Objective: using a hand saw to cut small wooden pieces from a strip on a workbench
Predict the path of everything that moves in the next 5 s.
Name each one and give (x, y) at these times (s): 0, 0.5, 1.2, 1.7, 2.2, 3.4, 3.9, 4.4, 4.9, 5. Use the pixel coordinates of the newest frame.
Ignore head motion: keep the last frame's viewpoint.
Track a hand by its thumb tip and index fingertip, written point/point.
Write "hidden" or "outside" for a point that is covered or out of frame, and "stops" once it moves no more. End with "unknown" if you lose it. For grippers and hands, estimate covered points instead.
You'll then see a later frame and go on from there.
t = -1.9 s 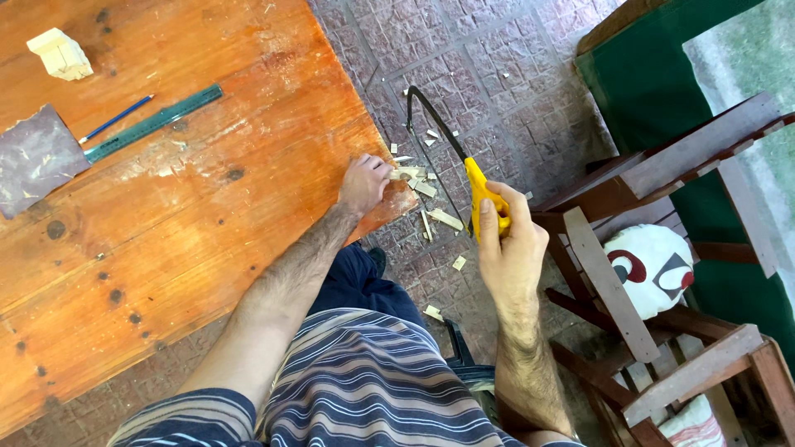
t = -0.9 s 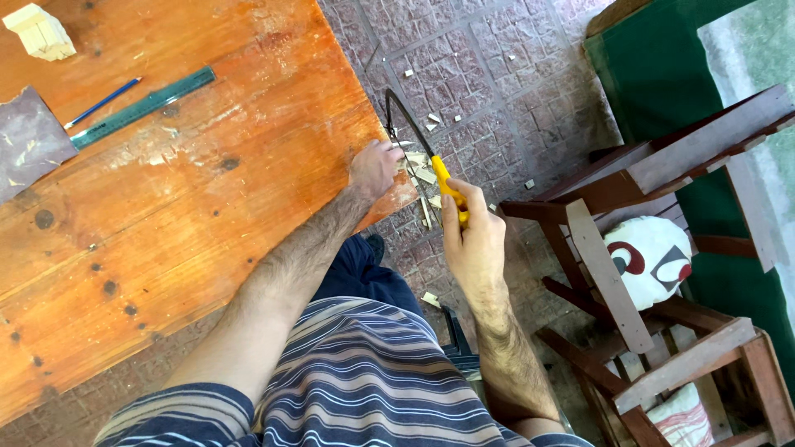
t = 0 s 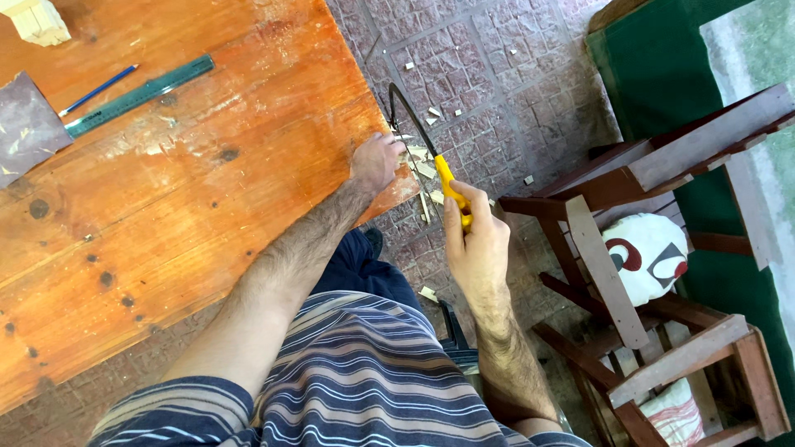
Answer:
hacksaw with yellow handle: (445, 170) (442, 167) (440, 145) (432, 135) (454, 145) (474, 165) (462, 171) (458, 173) (453, 179) (452, 180)
right hand: (450, 201)/(450, 183) (445, 193)/(447, 178) (455, 177)/(453, 164) (439, 166)/(438, 153) (467, 180)/(467, 166) (488, 199)/(496, 184) (475, 209)/(479, 191) (470, 212)/(479, 192) (462, 220)/(469, 200) (462, 222)/(468, 204)

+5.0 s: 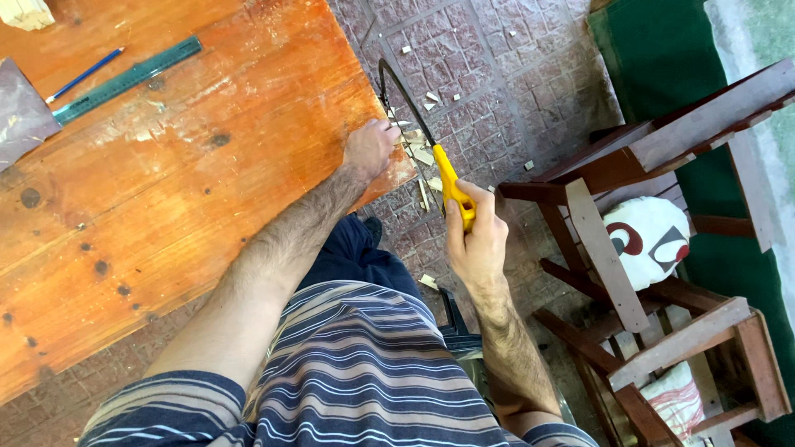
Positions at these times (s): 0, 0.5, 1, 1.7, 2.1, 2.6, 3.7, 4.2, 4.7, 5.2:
hacksaw with yellow handle: (443, 161) (436, 141) (419, 115) (438, 130) (450, 161) (443, 174) (478, 161) (459, 146) (423, 147) (409, 173)
small pale wooden strip: (401, 137) (400, 137) (399, 139) (398, 144) (400, 146) (404, 144) (407, 134) (402, 136) (383, 131) (381, 136)
left hand: (393, 150)/(391, 144) (386, 155)/(389, 142) (387, 157)/(392, 147) (391, 154)/(394, 145) (399, 156)/(395, 148) (397, 149)/(400, 143) (401, 139)/(399, 141) (404, 155)/(395, 137) (381, 140)/(381, 127) (377, 141)/(379, 132)
right hand: (454, 204)/(461, 185) (443, 175)/(445, 158) (425, 138)/(428, 126) (451, 158)/(454, 143) (464, 198)/(476, 181) (456, 216)/(464, 195) (491, 224)/(514, 205) (467, 185)/(467, 188) (432, 186)/(429, 190) (408, 206)/(397, 225)

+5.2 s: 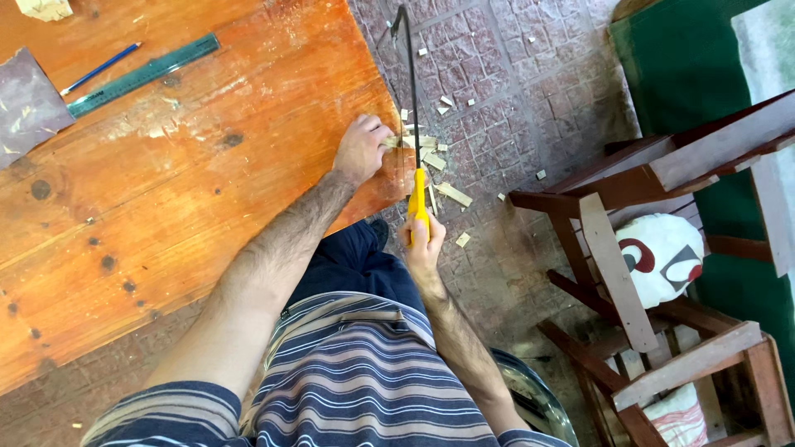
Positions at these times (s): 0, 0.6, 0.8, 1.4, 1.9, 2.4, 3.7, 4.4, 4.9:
hacksaw with yellow handle: (420, 184) (419, 190) (420, 190) (416, 190) (418, 185) (424, 164) (421, 208) (420, 184) (421, 223)
right hand: (417, 217)/(404, 235) (422, 225)/(407, 240) (422, 223)/(407, 237) (420, 222)/(406, 238) (424, 220)/(409, 228) (428, 197)/(411, 214) (424, 241)/(410, 260) (422, 218)/(408, 241) (422, 259)/(410, 273)

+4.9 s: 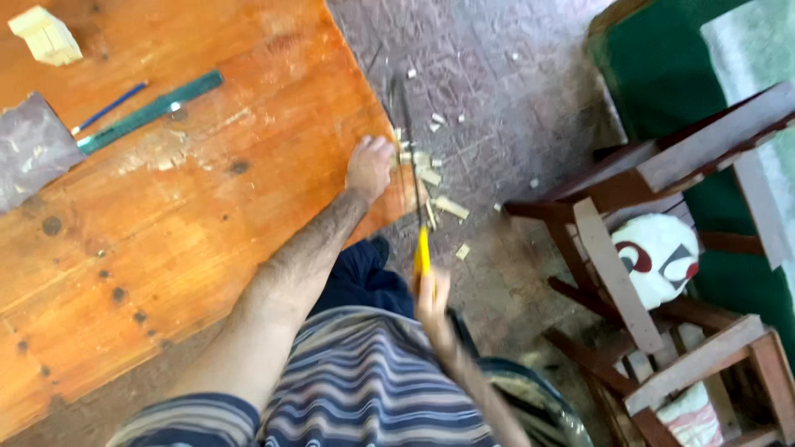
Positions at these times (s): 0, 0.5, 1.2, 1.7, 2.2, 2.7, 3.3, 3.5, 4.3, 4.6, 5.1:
hacksaw with yellow handle: (424, 237) (426, 227) (414, 245) (422, 202) (416, 161) (420, 240) (429, 217) (451, 225) (471, 212) (469, 212) (446, 209)
right hand: (427, 272)/(416, 287) (429, 262)/(419, 276) (420, 274)/(408, 301) (425, 236)/(415, 256) (402, 201)/(406, 209) (424, 271)/(414, 298) (437, 247)/(426, 273) (454, 264)/(441, 281) (466, 247)/(453, 265) (463, 246)/(451, 264) (444, 246)/(433, 266)

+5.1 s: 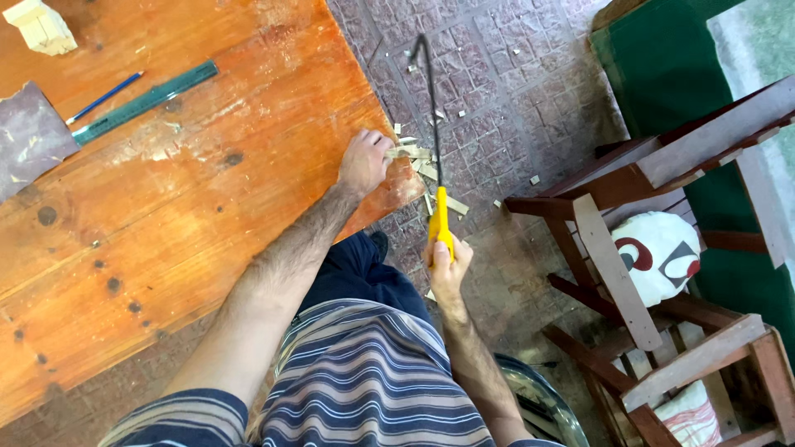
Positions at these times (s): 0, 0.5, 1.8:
hacksaw with yellow handle: (442, 201) (418, 187) (425, 199)
left hand: (392, 159)/(392, 148) (386, 163)/(392, 151) (392, 179)/(395, 165)
right hand: (440, 238)/(429, 259) (419, 222)/(411, 241) (425, 226)/(407, 250)

